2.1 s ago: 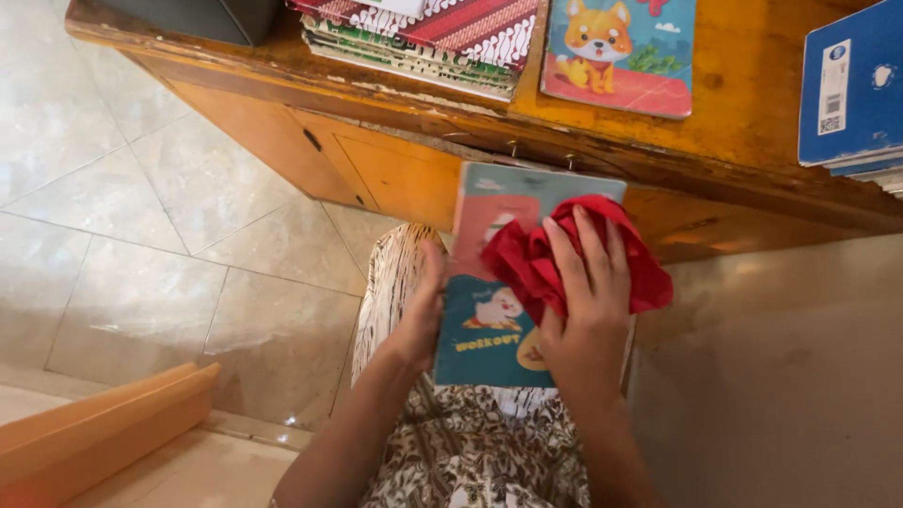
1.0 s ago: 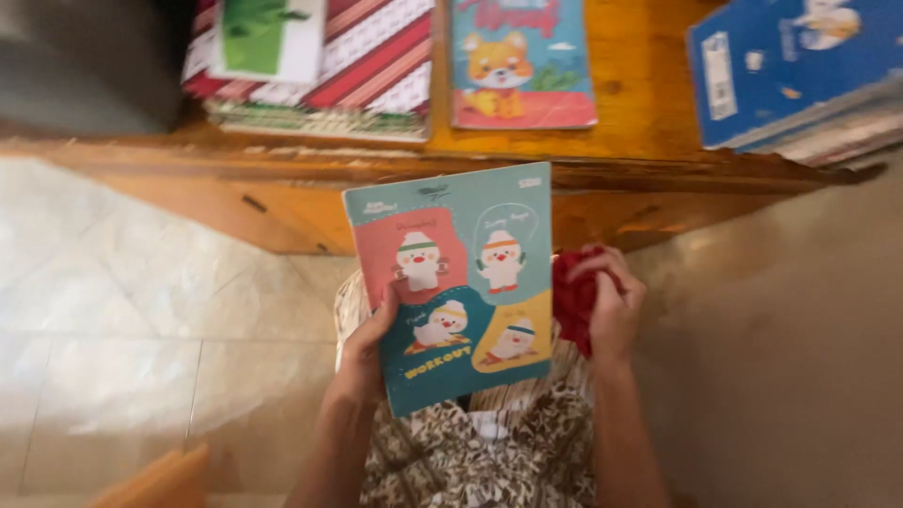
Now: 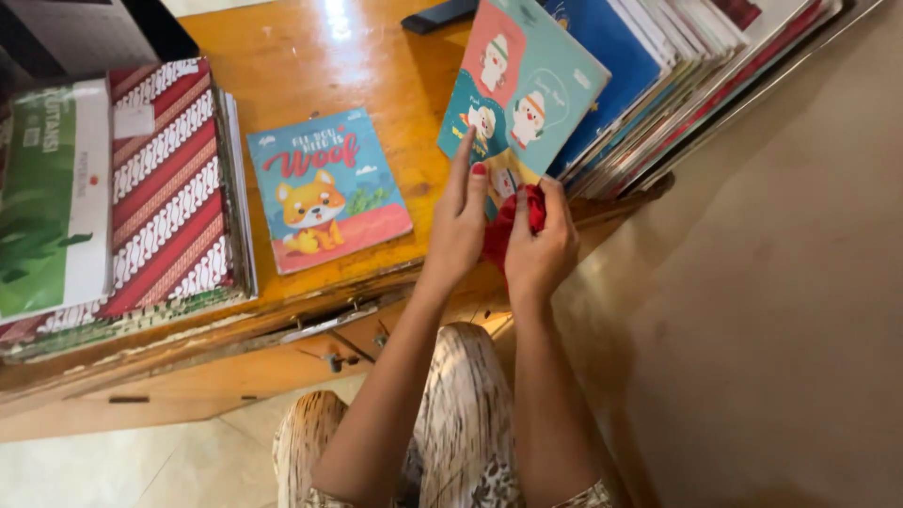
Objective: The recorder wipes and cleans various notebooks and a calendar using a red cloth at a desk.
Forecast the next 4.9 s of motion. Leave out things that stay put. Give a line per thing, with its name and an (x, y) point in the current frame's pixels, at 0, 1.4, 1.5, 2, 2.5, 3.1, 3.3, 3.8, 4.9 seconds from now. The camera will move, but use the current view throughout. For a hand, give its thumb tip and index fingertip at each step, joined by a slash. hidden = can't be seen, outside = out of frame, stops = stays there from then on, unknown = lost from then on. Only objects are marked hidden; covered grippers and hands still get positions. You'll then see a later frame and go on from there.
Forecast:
red cloth: (514, 223) (503, 256) (455, 268) (342, 335) outside (375, 438) (410, 368) (402, 388) (358, 443)
teal Workout cartoon notebook: (519, 99) (550, 135) stops
Woof puppy notebook: (329, 189) (329, 189) (329, 189) (344, 225) (388, 338) (407, 358) (427, 394) (427, 382) (382, 374)
left hand: (483, 173)/(472, 131) (481, 193)/(470, 155) (427, 237)/(419, 197) (261, 401)/(286, 359) (277, 407)/(338, 365) (321, 413)/(371, 385) (349, 438)/(401, 417) (319, 449)/(384, 418) (298, 444)/(358, 405)
right hand: (524, 194)/(543, 179) (500, 238)/(505, 205) (455, 260)/(450, 226) (322, 337)/(316, 292) outside/(368, 478) (369, 440)/(340, 409) (397, 385)/(391, 351) (397, 413)/(375, 382) (377, 451)/(337, 427)

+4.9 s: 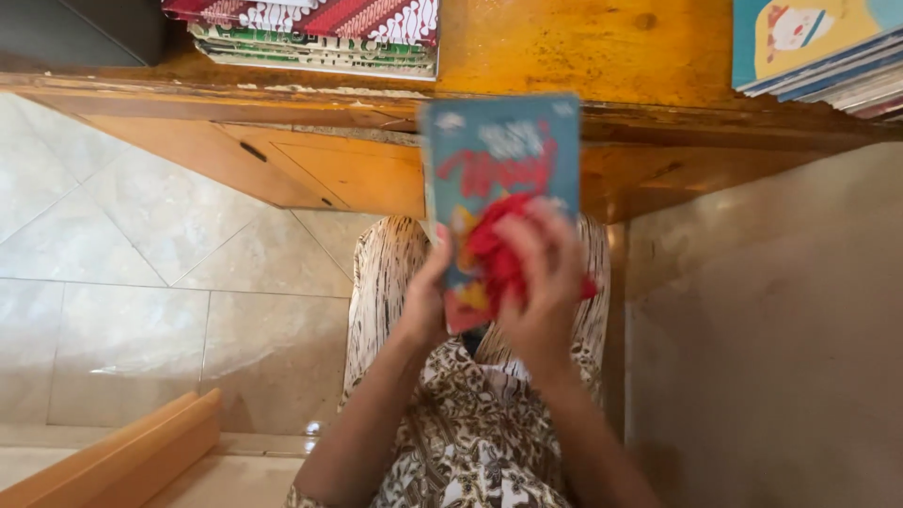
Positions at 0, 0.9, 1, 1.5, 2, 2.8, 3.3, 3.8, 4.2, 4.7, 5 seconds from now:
red cloth: (511, 251) (573, 204) (593, 232) (577, 271) (548, 217) (447, 246) (487, 222) (541, 267) (557, 223) (569, 236) (485, 293)
Woof puppy notebook: (505, 209) (479, 205) (468, 198) (515, 190) (474, 256) (513, 266) (503, 275) (433, 211) (461, 203) (469, 203) (469, 189)
left hand: (436, 234)/(486, 226) (406, 241)/(458, 220) (389, 233)/(445, 215) (398, 232)/(396, 150) (390, 250)/(454, 232) (463, 298)/(489, 290) (469, 298)/(489, 269) (394, 256)/(429, 220) (420, 236)/(445, 227) (416, 234)/(451, 215) (411, 229)/(451, 212)
right hand: (518, 267)/(505, 225) (586, 210)/(588, 160) (606, 214)/(600, 173) (536, 269)/(553, 234) (524, 241)/(518, 176) (447, 257)/(428, 207) (487, 229)/(472, 191) (540, 249)/(546, 215) (555, 216)/(566, 179) (556, 257)/(552, 214) (484, 294)/(467, 266)

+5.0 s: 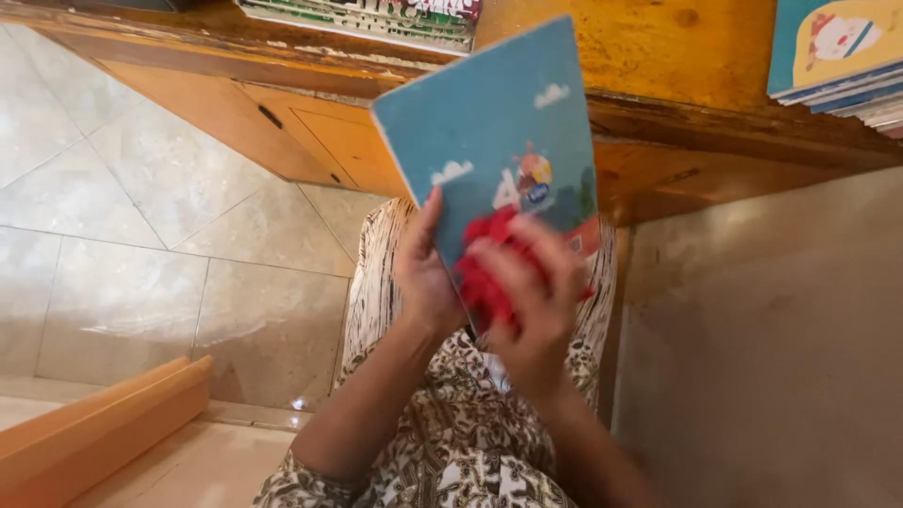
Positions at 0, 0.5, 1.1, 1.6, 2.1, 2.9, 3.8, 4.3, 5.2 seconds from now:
red cloth: (505, 271) (498, 267) (550, 212) (569, 201) (570, 234) (603, 195) (630, 173) (546, 233) (574, 168)
Woof puppy notebook: (494, 167) (488, 179) (493, 210) (489, 210) (475, 212) (520, 243) (525, 270) (518, 208) (527, 226)
left hand: (432, 202)/(474, 188) (427, 207)/(481, 195) (445, 235)/(493, 230) (432, 224)/(488, 219) (388, 185)/(418, 177) (472, 241)/(505, 221) (476, 287)/(504, 256) (454, 199)/(505, 188) (474, 238)/(539, 229)
right hand: (502, 273)/(491, 241) (491, 271)/(490, 236) (543, 230)/(553, 193) (560, 208)/(574, 177) (570, 227)/(568, 188) (556, 217)/(572, 162) (612, 192)/(614, 139) (551, 253)/(612, 176) (516, 191)/(592, 124)

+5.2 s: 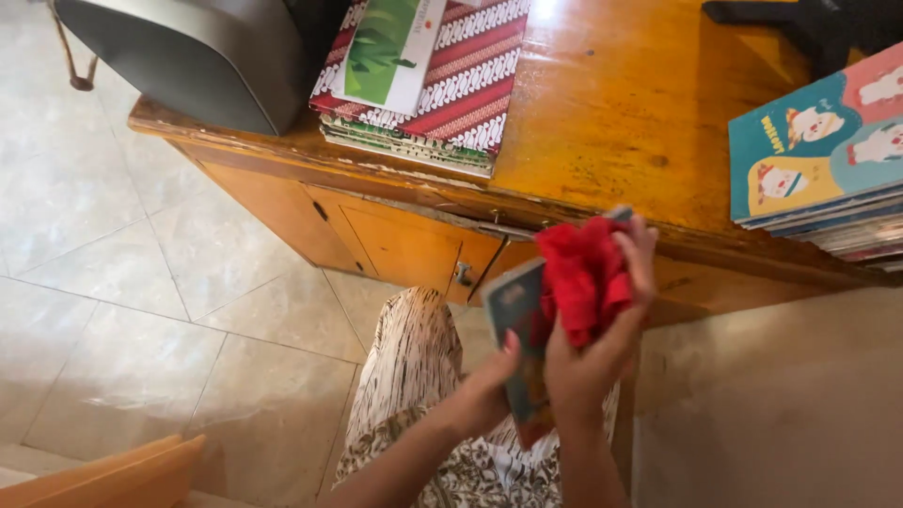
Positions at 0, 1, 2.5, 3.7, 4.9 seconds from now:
red cloth: (583, 277) (460, 383) (692, 318) (665, 270) (678, 262)
Woof puppy notebook: (543, 322) (477, 299) (706, 184) (894, 112) (873, 136)
left hand: (498, 328)/(553, 326) (383, 349)/(461, 318) (651, 139)/(642, 142) (858, 68)/(847, 50) (862, 91)/(830, 86)
right hand: (538, 291)/(595, 247) (424, 429)/(456, 399) (728, 285)/(751, 262) (774, 187)/(811, 209) (782, 185)/(818, 202)

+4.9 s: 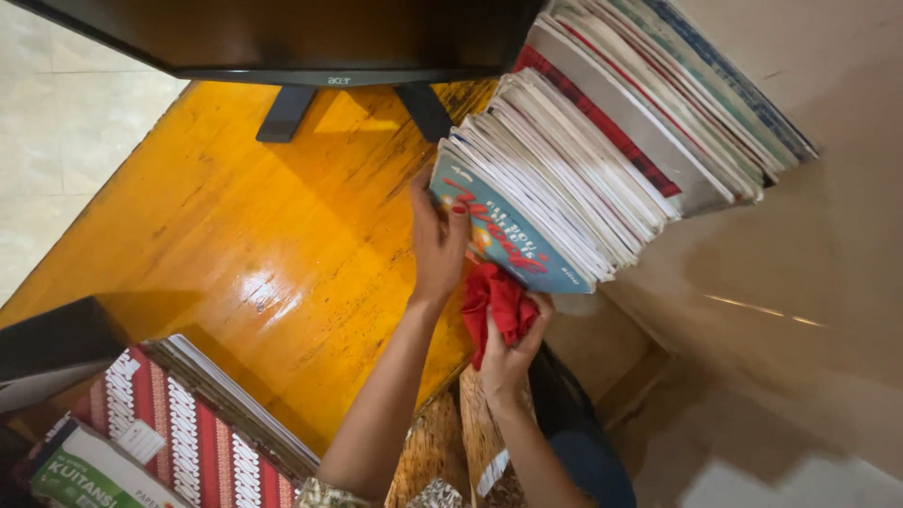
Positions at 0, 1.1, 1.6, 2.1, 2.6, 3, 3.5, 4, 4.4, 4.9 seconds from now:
red cloth: (497, 308) (456, 337) (420, 316) stops
left hand: (460, 200)/(436, 170) (391, 194)/(390, 138) (425, 146)/(459, 127) (438, 133)/(486, 151) (444, 135)/(485, 140) (459, 136)/(486, 138) (434, 151)/(469, 160) (447, 157)/(478, 158) (491, 267)/(430, 209) (481, 303)/(454, 263)
right hand: (493, 308)/(525, 291) (459, 336)/(488, 307) (608, 296)/(617, 258) (587, 286)/(576, 249) (632, 288)/(645, 246) (581, 269)/(580, 248) (598, 293)/(594, 261) (601, 285)/(598, 251) (659, 270)/(642, 229) (515, 308)/(558, 290)

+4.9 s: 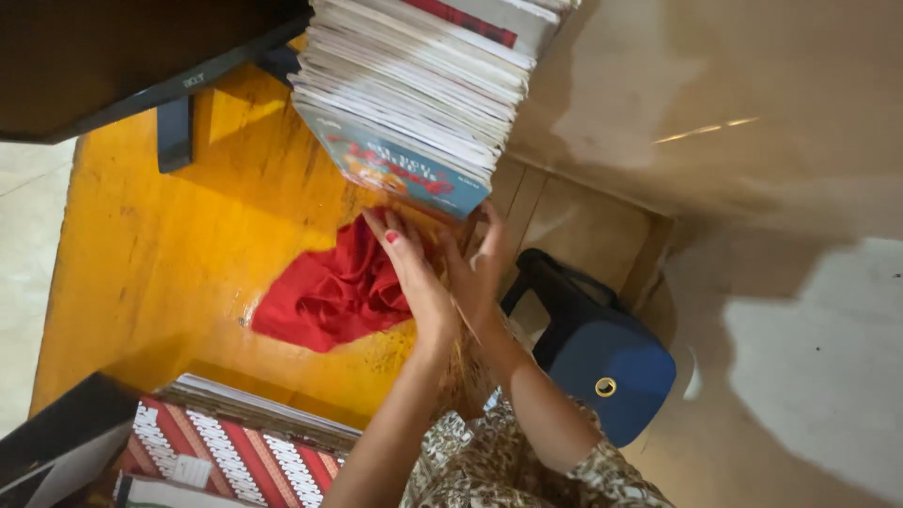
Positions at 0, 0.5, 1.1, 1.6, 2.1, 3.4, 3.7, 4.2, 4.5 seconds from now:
red cloth: (336, 289) (336, 289) (336, 289) (323, 420) (228, 354) (233, 343) (305, 364) (69, 379) (73, 252)
left hand: (390, 238)/(367, 213) (390, 218)/(392, 191) (335, 408)/(281, 367) outside (260, 444)/(218, 437) (203, 444)/(165, 443) (158, 367)/(110, 379) (200, 337)/(155, 349) (188, 334)/(141, 344)
right hand: (448, 232)/(480, 198) (456, 219)/(479, 199) (331, 341)/(337, 294) (346, 423)/(320, 429) (264, 346)/(231, 345) (276, 342)/(216, 338) (328, 364)/(282, 379) (115, 345)/(33, 370) (108, 262)/(32, 241)

